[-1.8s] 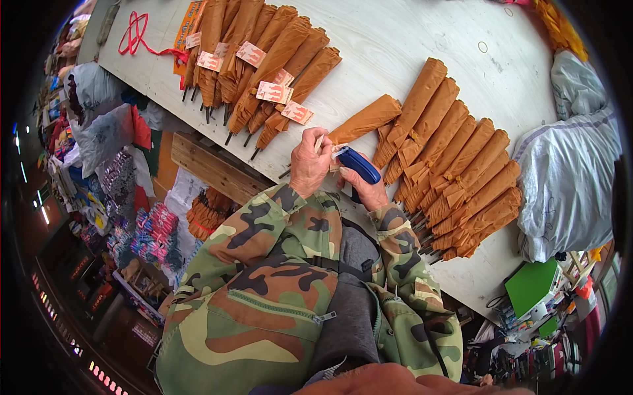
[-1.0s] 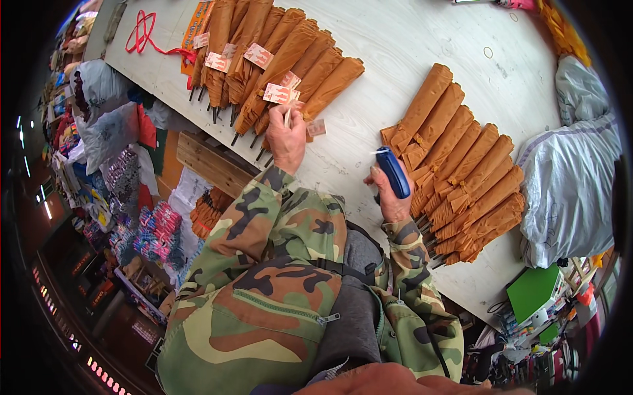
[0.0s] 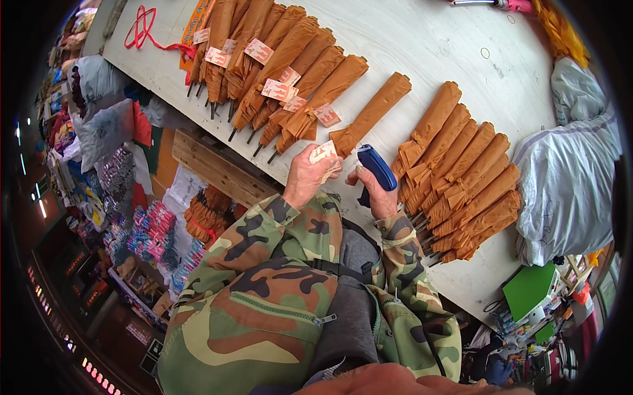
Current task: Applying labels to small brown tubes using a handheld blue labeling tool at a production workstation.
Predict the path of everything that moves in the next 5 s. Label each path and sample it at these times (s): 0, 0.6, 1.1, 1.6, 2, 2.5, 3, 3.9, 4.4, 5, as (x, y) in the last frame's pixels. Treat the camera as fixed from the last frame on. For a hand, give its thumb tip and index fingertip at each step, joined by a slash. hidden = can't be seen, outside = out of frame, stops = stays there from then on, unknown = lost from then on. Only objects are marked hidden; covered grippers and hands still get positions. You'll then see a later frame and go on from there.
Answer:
blue tagging gun: (377, 168) (364, 171) (385, 166) (382, 168) (380, 168) (375, 168) (369, 165) (398, 176) (400, 164) (374, 150)
stack of paper tags: (323, 154) (333, 159) (330, 150) (328, 154) (326, 138) (328, 133) (328, 139) (272, 125) (231, 83) (321, 156)
folded brown umbrella: (369, 117) (369, 117) (369, 117) (367, 123) (368, 123) (369, 123) (370, 124) (318, 86) (248, 32) (257, 48)
folded brown umbrella: (428, 124) (428, 124) (428, 124) (428, 124) (428, 124) (428, 124) (428, 124) (428, 124) (428, 122) (390, 117)
paper tag with orange print: hidden hidden (358, 151) (357, 155) (355, 157) (350, 156) (344, 155) (314, 114) hidden hidden
left hand: (334, 157)/(334, 151) (343, 166)/(341, 161) (338, 157)/(327, 137) (331, 160)/(322, 135) (340, 145)/(323, 122) (340, 143)/(335, 123) (339, 141)/(334, 128) (287, 117)/(277, 112) (242, 80)/(234, 75) (331, 155)/(333, 148)
right hand: (360, 167)/(359, 160) (351, 174)/(342, 172) (373, 164)/(365, 157) (369, 167)/(363, 162) (367, 169)/(361, 163) (361, 169)/(357, 161) (352, 167)/(349, 159) (379, 173)/(383, 162) (385, 156)/(407, 147) (354, 147)/(365, 134)

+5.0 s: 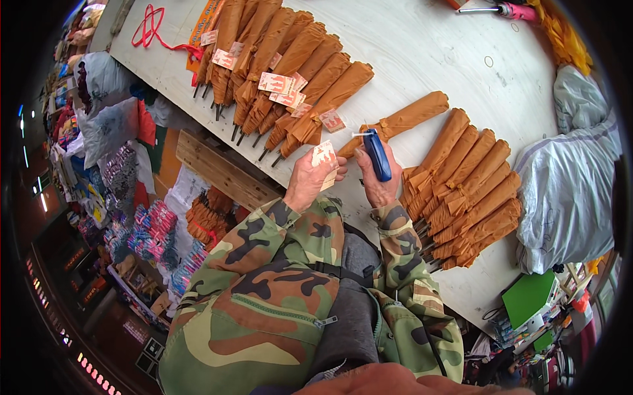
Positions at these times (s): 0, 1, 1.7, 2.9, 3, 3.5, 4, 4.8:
blue tagging gun: (377, 156) (379, 170) (399, 169) (387, 171) (386, 171) (383, 171) (379, 168) (388, 175)
stack of paper tags: (324, 161) (338, 156) (335, 141) (341, 130) (341, 130) (346, 137) (348, 141) (353, 143)
folded brown umbrella: (394, 123) (395, 123) (394, 124) (383, 130) (383, 131) (387, 131) (385, 128) (387, 125)
paper tag with orange print: hidden (347, 151) (375, 154) (365, 157) (364, 158) (361, 158) (365, 158) (370, 157)
left hand: (334, 160)/(337, 153) (350, 165)/(349, 161) (345, 149)/(335, 133) (352, 138)/(348, 125) (352, 139)/(349, 126) (357, 143)/(353, 131) (358, 146)/(352, 135) (358, 152)/(353, 131)
right hand: (358, 153)/(369, 140) (365, 172)/(356, 167) (388, 165)/(378, 164) (373, 170)/(367, 164) (371, 170)/(368, 163) (366, 170)/(366, 161) (361, 165)/(368, 156) (374, 170)/(376, 157)

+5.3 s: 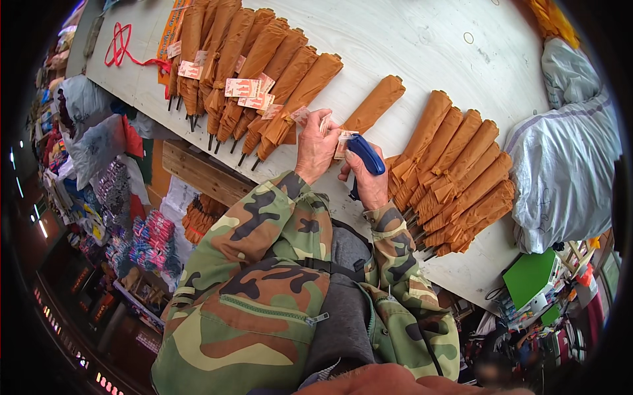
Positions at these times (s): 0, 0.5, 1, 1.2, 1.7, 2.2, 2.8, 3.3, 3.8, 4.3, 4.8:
blue tagging gun: (366, 155) (363, 155) (371, 164) (392, 179) (394, 168) (378, 160) (371, 151) (357, 172) (363, 168) (362, 168) (369, 168)
stack of paper tags: (325, 122) (326, 126) (321, 128) (302, 120) (216, 90) (264, 150) (306, 158) (317, 156) (321, 157) (321, 157) (316, 154)
folded brown umbrella: (366, 114) (366, 114) (364, 113) (337, 98) (234, 62) (240, 62) stops
folded brown umbrella: (422, 135) (422, 135) (422, 135) (422, 135) (422, 135) (420, 137) (350, 118) stops
paper tag with orange print: (344, 144) (342, 145) (345, 142) (335, 122) (242, 89) stops
left hand: (338, 129)/(330, 113) (339, 133)/(330, 120) (334, 129)/(326, 120) (317, 123)/(308, 114) (222, 88)/(212, 82) (265, 144)/(277, 134) (315, 158)/(314, 154) (330, 161)/(328, 157) (333, 162)/(331, 156) (332, 163)/(331, 157) (327, 159)/(327, 153)
right hand: (348, 153)/(353, 146) (346, 154)/(353, 148) (353, 160)/(361, 156) (376, 174)/(381, 165) (381, 162)/(403, 152) (367, 158)/(383, 154) (350, 150)/(352, 147) (342, 177)/(333, 172) (351, 170)/(339, 170) (351, 170)/(340, 172) (359, 167)/(346, 172)

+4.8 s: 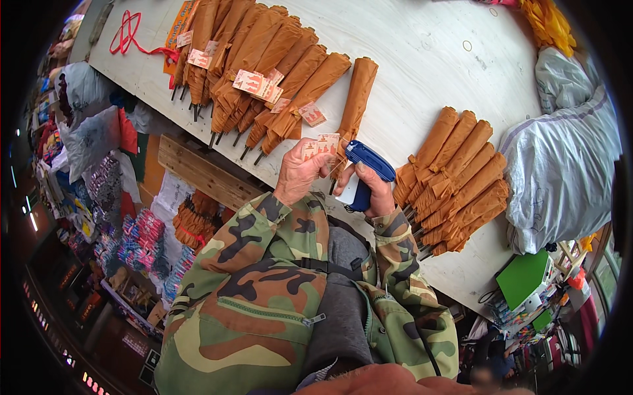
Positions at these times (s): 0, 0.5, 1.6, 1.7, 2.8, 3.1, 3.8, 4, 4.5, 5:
blue tagging gun: (370, 163) (363, 161) (373, 156) (373, 156) (360, 151) (379, 157) (370, 155) (367, 151) (361, 138) (376, 148)
stack of paper tags: (318, 149) (320, 149) (309, 133) (311, 132) (314, 124) (323, 129) (327, 126) (315, 117) (313, 115) (328, 121)
folded brown umbrella: (353, 111) (353, 111) (341, 105) (340, 105) (346, 108) (349, 108) (347, 104) (340, 102) (343, 96) (343, 93)
paper tag with orange print: (328, 142) (333, 142) (347, 143) (346, 143) (333, 142) (351, 145) (343, 144) (341, 139) (336, 120) (352, 132)
left hand: (328, 154)/(329, 149) (332, 155)/(333, 151) (313, 135)/(307, 126) (316, 134)/(309, 125) (325, 132)/(318, 117) (333, 137)/(325, 120) (330, 131)/(326, 113) (320, 122)/(315, 109) (321, 122)/(315, 108) (323, 123)/(323, 106)
right hand: (361, 162)/(347, 167) (353, 163)/(338, 159) (361, 155)/(351, 152) (361, 155)/(351, 152) (348, 152)/(340, 152) (367, 157)/(356, 154) (358, 157)/(348, 152) (354, 152)/(344, 150) (350, 135)/(338, 135) (364, 146)/(352, 148)

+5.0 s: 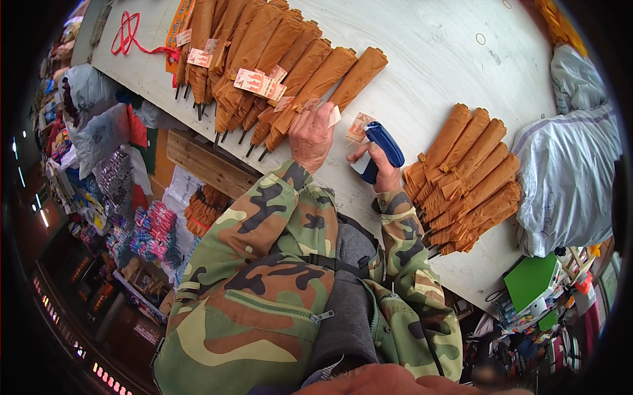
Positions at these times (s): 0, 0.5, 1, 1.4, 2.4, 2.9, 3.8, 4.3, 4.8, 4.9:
blue tagging gun: (385, 145) (381, 148) (372, 151) (362, 146) (368, 143) (368, 143) (416, 182) (417, 154) (402, 157) (395, 164)
stack of paper tags: (334, 117) (335, 117) (327, 117) (319, 116) (330, 119) (333, 121) (253, 99) (319, 161) (328, 148) (330, 148)
folded brown umbrella: (350, 87) (349, 86) (353, 98) (339, 89) (351, 91) (352, 92) (266, 60) (248, 51) stops
folded brown umbrella: (440, 146) (440, 146) (440, 146) (440, 146) (440, 146) (440, 146) (440, 146) (436, 137) (371, 125) (371, 124)
paper tag with orange print: (360, 128) (356, 133) (346, 138) (335, 135) (340, 142) (308, 120) (244, 82) (249, 78) stops
left hand: (329, 119)/(329, 102) (334, 121)/(331, 101) (334, 127)/(328, 110) (322, 121)/(320, 103) (338, 122)/(336, 113) (338, 122)/(334, 114) (262, 97)/(257, 90) (320, 147)/(332, 141) (337, 147)/(336, 140) (338, 148)/(338, 140)
right hand: (373, 143)/(360, 145) (368, 148)/(358, 143) (361, 152)/(351, 147) (351, 148)/(342, 142) (357, 145)/(348, 142) (355, 143)/(354, 147) (401, 177)/(416, 165) (405, 149)/(424, 144) (381, 152)/(386, 144) (375, 162)/(374, 155)

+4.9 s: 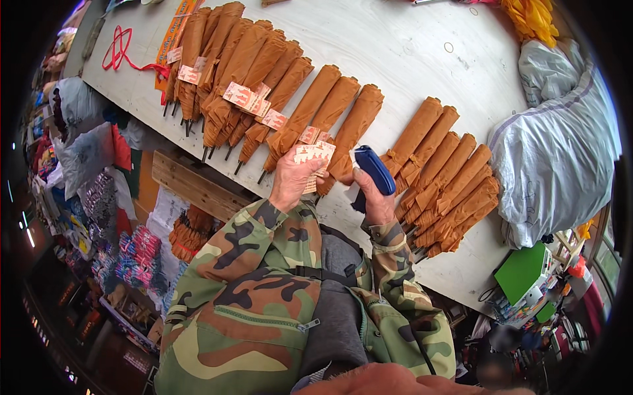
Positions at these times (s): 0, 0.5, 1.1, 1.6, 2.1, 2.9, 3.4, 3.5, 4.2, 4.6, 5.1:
blue tagging gun: (375, 170) (360, 174) (359, 172) (384, 174) (389, 172) (385, 182) (373, 196) (368, 194) (354, 189) (373, 192) (395, 171)
stack of paper tags: (314, 160) (321, 156) (319, 159) (305, 141) (330, 155) (328, 180) (333, 172) (333, 170) (326, 169) (277, 155) (247, 123)
folded brown umbrella: (351, 133) (351, 133) (351, 133) (351, 133) (345, 126) (357, 151) (357, 151) (358, 151) (354, 151) (315, 117) (266, 88)
paper tag with orange print: hidden (331, 151) (333, 154) (358, 159) (366, 157) (362, 168) (351, 184) (344, 184) (319, 146) (301, 120) hidden
left hand: (321, 159)/(321, 152) (328, 162)/(331, 155) (327, 164)/(331, 158) (311, 145)/(307, 134) (325, 158)/(321, 144) (335, 183)/(334, 165) (337, 173)/(339, 158) (336, 172)/(337, 158) (333, 170)/(328, 162) (287, 145)/(282, 140) (260, 122)/(258, 114)
right hand: (356, 169)/(355, 164) (347, 174)/(337, 175) (349, 173)/(338, 173) (374, 172)/(365, 171) (378, 170)/(369, 167) (375, 183)/(366, 178) (363, 200)/(356, 190) (357, 199)/(350, 187) (338, 191)/(341, 176) (357, 193)/(353, 183) (379, 160)/(396, 157)

